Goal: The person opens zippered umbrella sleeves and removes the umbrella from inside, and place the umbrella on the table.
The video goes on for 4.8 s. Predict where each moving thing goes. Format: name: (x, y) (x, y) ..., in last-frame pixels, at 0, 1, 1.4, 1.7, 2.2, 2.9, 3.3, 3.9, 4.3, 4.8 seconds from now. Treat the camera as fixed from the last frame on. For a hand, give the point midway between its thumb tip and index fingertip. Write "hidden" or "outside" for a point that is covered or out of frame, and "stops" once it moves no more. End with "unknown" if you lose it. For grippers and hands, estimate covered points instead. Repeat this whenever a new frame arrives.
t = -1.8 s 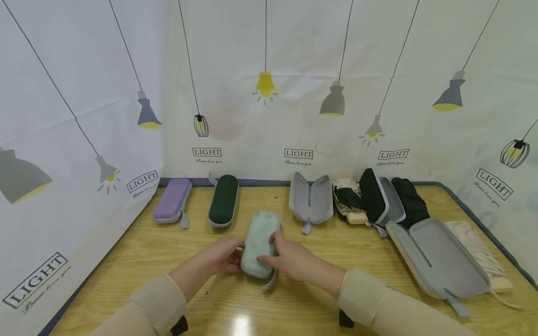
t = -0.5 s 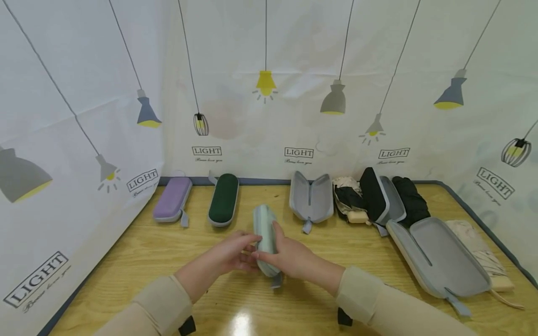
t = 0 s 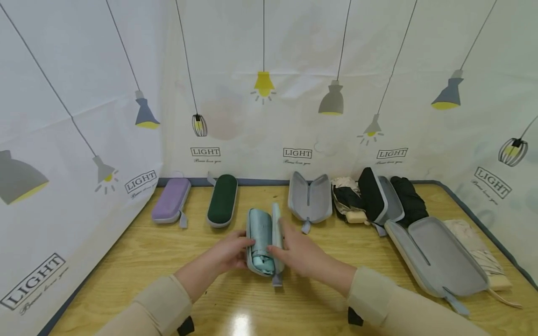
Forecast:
mint zippered umbrella case: (266, 242) (272, 241) (272, 240) (273, 241) (272, 238) (254, 238) (252, 237) (251, 237) (252, 236) (253, 232)
mint folded umbrella: (261, 240) (260, 241) (260, 241) (260, 241) (260, 239) (273, 226) (290, 229) (316, 232) (302, 246) (291, 244)
left hand: (256, 233) (252, 235) (252, 235) (252, 233) (250, 236) (236, 238) (228, 236) (228, 232) (230, 235) (233, 237)
right hand: (274, 228) (262, 232) (261, 231) (262, 231) (265, 229) (279, 217) (294, 219) (315, 225) (302, 237) (289, 242)

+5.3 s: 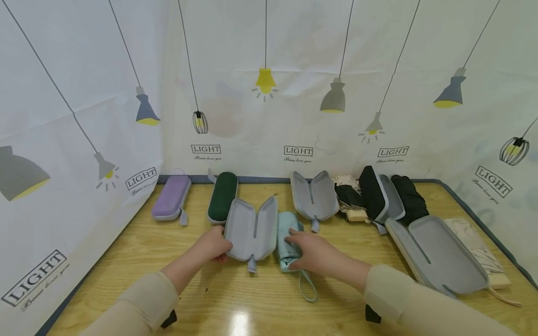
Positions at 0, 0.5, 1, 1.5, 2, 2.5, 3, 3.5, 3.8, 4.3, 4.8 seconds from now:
mint zippered umbrella case: (251, 231) (245, 219) (246, 207) (249, 199) stops
mint folded umbrella: (289, 241) (279, 226) (275, 213) (275, 204) stops
dark green zippered umbrella case: (222, 197) (222, 197) (222, 197) (222, 197) (222, 197) (222, 197) (223, 198) (222, 204) (219, 211) (211, 224) (202, 233)
left hand: (231, 239) (223, 230) (224, 207) (229, 199) (231, 193) (229, 197) (220, 194) (217, 199) (215, 207) (204, 222) (195, 229)
right hand: (285, 248) (273, 234) (270, 221) (271, 218) (271, 213) (272, 210) (277, 211) (277, 222) (280, 227) (285, 233) (282, 239)

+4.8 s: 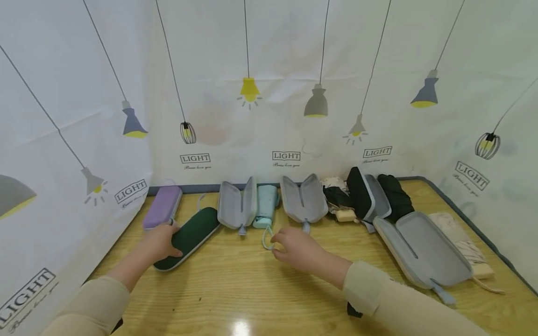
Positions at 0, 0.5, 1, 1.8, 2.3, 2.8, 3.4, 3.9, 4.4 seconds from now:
dark green zippered umbrella case: (187, 239) (182, 248) (183, 252) (190, 254) (216, 260) (250, 260) (267, 253) stops
left hand: (187, 238) (178, 248) (179, 251) (184, 252) (210, 259) (239, 257) (264, 246) (272, 248) (275, 246)
right hand: (273, 243) (273, 244) (270, 244) (268, 247) (275, 247) (282, 240) (294, 237) (296, 235) (300, 236)

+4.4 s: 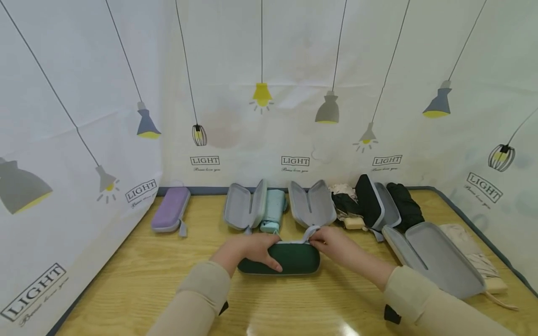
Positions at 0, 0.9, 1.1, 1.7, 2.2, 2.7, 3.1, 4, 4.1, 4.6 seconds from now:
dark green zippered umbrella case: (279, 258) (279, 257) (279, 258) (280, 257) (291, 258) stops
right hand: (308, 241) (324, 252) (326, 259) (327, 258) (337, 255) (337, 256) (335, 257) (333, 261) (333, 261) (328, 261)

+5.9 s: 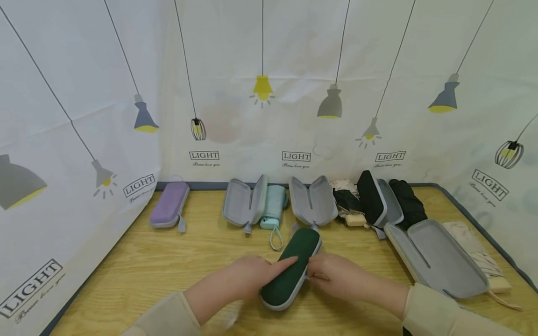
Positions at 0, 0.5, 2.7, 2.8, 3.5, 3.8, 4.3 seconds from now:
dark green zippered umbrella case: (292, 268) (292, 267) (297, 258) (296, 257) (285, 260) stops
left hand: (280, 267) (292, 256) (279, 252) (279, 251) (266, 257) (268, 265) (267, 264)
right hand: (309, 276) (311, 269) (342, 263) (341, 268) (328, 273) (327, 265) (319, 267)

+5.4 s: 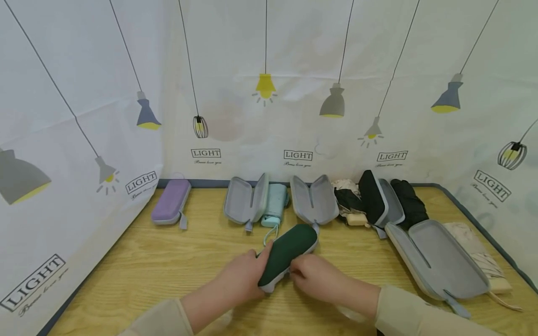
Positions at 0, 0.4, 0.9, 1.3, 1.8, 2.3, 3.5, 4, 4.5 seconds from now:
dark green zippered umbrella case: (287, 257) (286, 256) (285, 257) (290, 256) (290, 254) (292, 258) (299, 261) stops
left hand: (271, 263) (278, 261) (275, 252) (281, 251) (282, 242) (284, 245) (280, 251) (279, 254) (277, 255)
right hand: (292, 272) (296, 268) (294, 251) (294, 242) (293, 241) (293, 248) (300, 253) (285, 252) (277, 250)

